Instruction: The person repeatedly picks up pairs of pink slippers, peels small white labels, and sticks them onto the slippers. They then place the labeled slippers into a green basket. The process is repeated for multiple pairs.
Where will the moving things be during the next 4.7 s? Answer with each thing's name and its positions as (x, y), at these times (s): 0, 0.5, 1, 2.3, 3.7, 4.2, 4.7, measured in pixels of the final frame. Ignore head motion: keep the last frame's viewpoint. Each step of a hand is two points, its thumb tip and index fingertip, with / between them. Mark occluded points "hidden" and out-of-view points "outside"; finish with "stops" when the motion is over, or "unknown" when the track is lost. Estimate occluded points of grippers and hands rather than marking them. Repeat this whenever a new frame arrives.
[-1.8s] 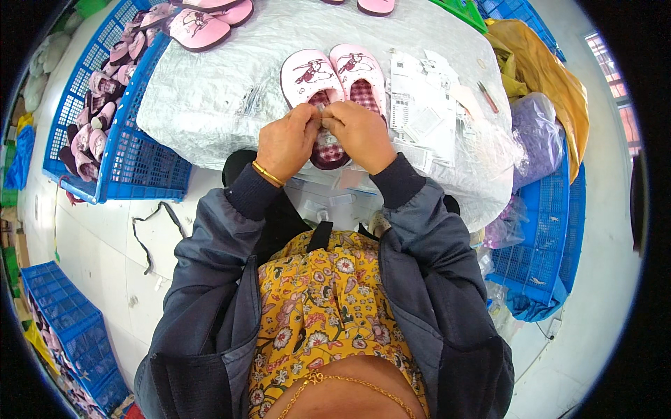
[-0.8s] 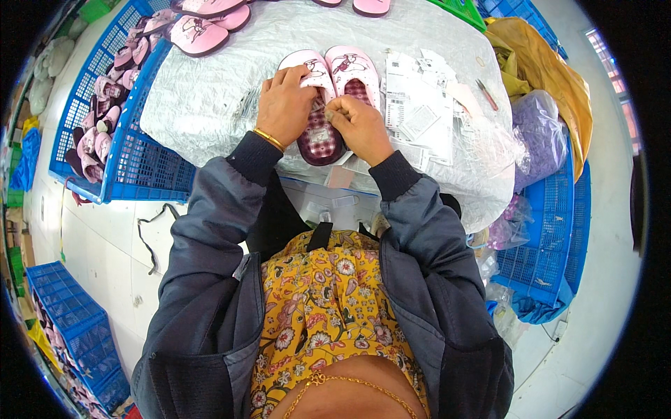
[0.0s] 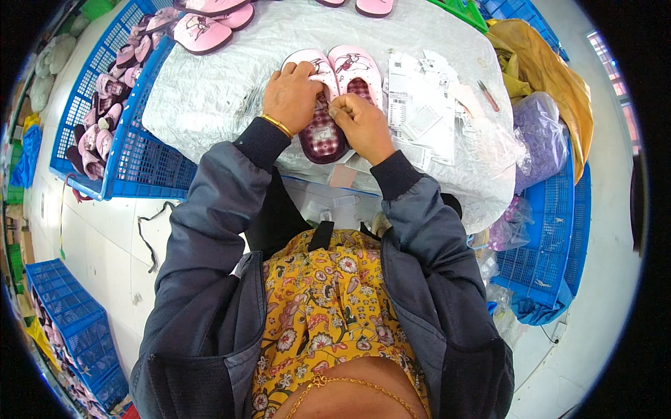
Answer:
left hand: (314, 93)/(318, 90) (286, 96)/(288, 91) (247, 134)/(250, 123) (307, 109)/(313, 100) (347, 180)/(334, 178) (342, 180)/(342, 176) (333, 154)/(323, 140)
right hand: (333, 112)/(337, 108) (334, 111)/(338, 107) (334, 110)/(337, 107) (336, 108)/(336, 105) (347, 99)/(344, 97) (377, 89)/(371, 84) (368, 105)/(365, 100)

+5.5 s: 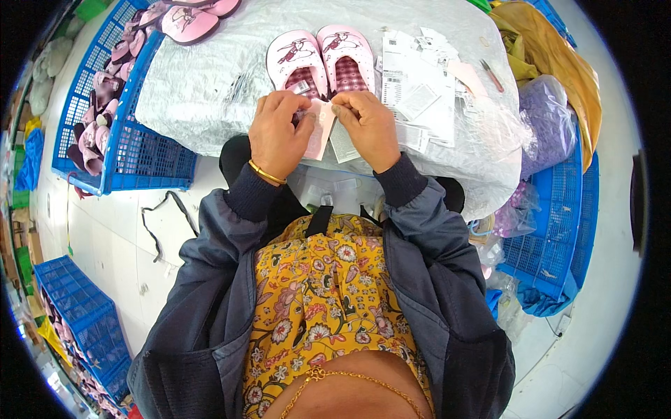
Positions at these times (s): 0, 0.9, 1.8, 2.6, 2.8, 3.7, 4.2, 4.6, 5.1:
pair of pink slippers with plaid insoles: (321, 78) (321, 78) (321, 78) (321, 78) (321, 78) (321, 78) (321, 78) (316, 76) (337, 65)
bunch of pink and white hang tags: (323, 131) (322, 135) (325, 139) (324, 143) (324, 143) (329, 140) (336, 142) (336, 145) (355, 169)
left hand: (307, 114)/(305, 103) (319, 104)/(319, 95) (320, 107)/(318, 102) (319, 114)/(323, 104) (315, 111)/(323, 103) (289, 107)/(294, 98) (297, 114)/(300, 107) (296, 117)/(299, 108) (261, 95)/(264, 87)
right hand: (336, 109)/(338, 104) (336, 110)/(337, 103) (335, 112)/(335, 97) (332, 108)/(330, 90) (330, 110)/(329, 91) (335, 118)/(342, 94) (347, 98)/(357, 77) (316, 83)/(337, 55) (358, 65)/(367, 55)

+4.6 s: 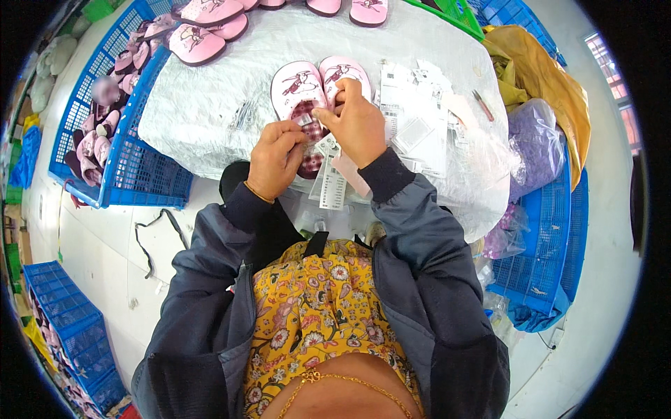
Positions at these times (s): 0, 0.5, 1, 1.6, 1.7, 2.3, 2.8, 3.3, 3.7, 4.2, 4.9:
pair of pink slippers with plaid insoles: (319, 107) (361, 109) (505, 264) (413, 294) (411, 291) hidden hidden hidden hidden hidden (469, 287)
bunch of pink and white hang tags: (335, 176) (354, 200) (466, 301) hidden hidden hidden hidden hidden hidden hidden hidden
pair of pink slippers with plaid insoles: (217, 9) (217, 9) (217, 9) (217, 9) (217, 9) (217, 9) (217, 9) (223, 5) (228, 7) (266, 8) (325, 92)
left hand: (299, 147)/(302, 139) (268, 124)/(271, 117) (319, 131)/(324, 124) (345, 155)/(350, 149) (347, 157)/(353, 153) (322, 118)/(324, 112) (199, 23)/(183, 11) (210, 2)/(214, 1) outside outside (294, 98)/(305, 98)
right hand: (319, 115)/(340, 88) (362, 103)/(371, 93) (508, 274)/(516, 273) (414, 300)/(419, 302) (412, 297)/(418, 300) (461, 255)/(459, 253) (460, 208)/(458, 206) (447, 190)/(448, 191) (452, 191)/(453, 190) (455, 184)/(459, 180) (477, 122)/(479, 128)

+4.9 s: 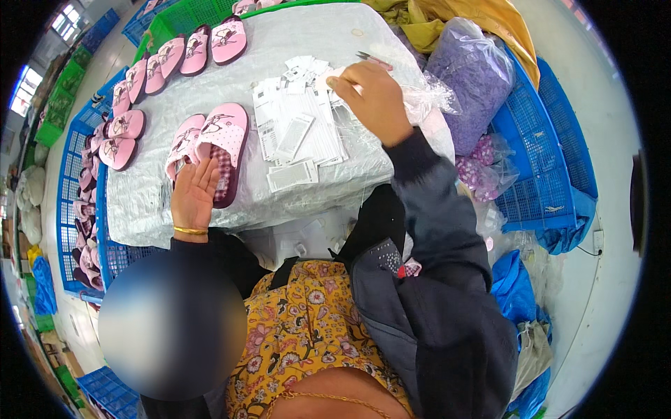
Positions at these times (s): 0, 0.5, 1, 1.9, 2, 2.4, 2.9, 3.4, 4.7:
pink paper hang tag: (333, 83) (325, 84) (329, 88) (305, 146) (322, 141) (376, 138) (374, 135) (352, 168) (356, 175)
left hand: (186, 167)/(198, 160) (200, 184)/(208, 173) (247, 158)/(264, 158) (305, 135)/(309, 135) (321, 134)/(325, 135) (380, 130)/(375, 130) (371, 142)/(370, 141) (345, 166)/(350, 167) (340, 177)/(359, 180)
right hand: (335, 88)/(345, 90) (337, 78)/(338, 78) (337, 95)/(324, 88) (373, 193)/(364, 184) (369, 196)/(363, 189) (349, 211)/(350, 206) (380, 198)/(379, 193) (374, 183)/(387, 159) (361, 192)/(363, 182)

